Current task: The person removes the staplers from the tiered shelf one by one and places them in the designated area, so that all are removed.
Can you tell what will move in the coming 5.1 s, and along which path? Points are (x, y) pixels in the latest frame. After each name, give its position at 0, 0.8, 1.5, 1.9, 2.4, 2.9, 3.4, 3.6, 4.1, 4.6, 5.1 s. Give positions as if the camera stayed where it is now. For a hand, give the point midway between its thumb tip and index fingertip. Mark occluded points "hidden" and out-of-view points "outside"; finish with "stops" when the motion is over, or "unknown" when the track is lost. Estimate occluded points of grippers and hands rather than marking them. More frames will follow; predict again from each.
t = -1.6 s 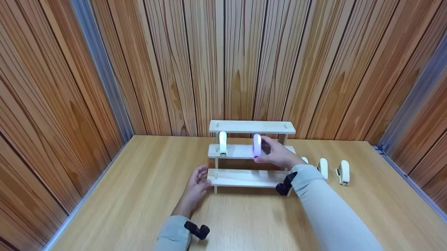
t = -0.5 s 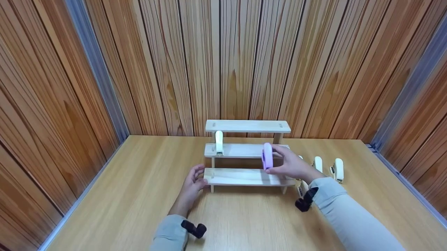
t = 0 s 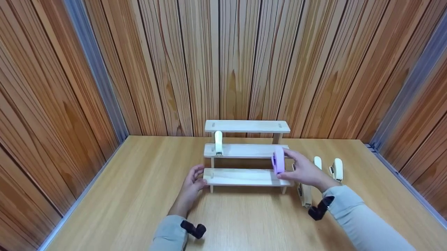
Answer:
purple stapler: (278, 161) (303, 169) (317, 177) (322, 183) (324, 188) stops
right hand: (282, 162) (305, 169) (318, 178) (324, 183) (326, 187) (326, 189) (326, 191) (327, 192) (328, 186) (332, 175) (303, 156)

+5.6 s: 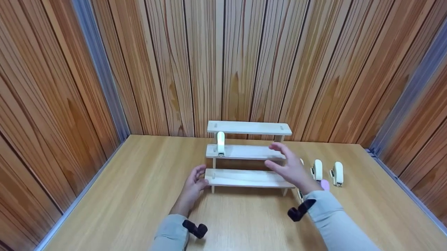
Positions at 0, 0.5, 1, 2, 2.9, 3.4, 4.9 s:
cream stapler: (221, 144) (221, 144) (221, 144) (221, 142) (221, 142) (223, 144) (238, 158)
right hand: (271, 153) (250, 151) (237, 148) (225, 145) (222, 145) (223, 147) (236, 161)

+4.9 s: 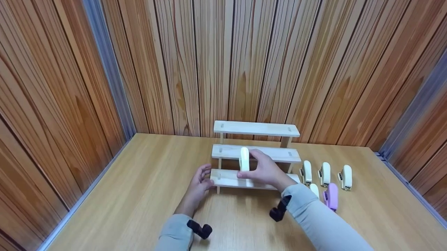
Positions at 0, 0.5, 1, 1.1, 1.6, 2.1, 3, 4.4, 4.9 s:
cream stapler: (244, 160) (251, 166) (262, 175) (265, 176) (280, 181) (298, 187) (333, 193) (357, 203) (355, 205)
right hand: (242, 162) (250, 169) (260, 177) (263, 178) (279, 183) (296, 190) (330, 195) (358, 203) (357, 205)

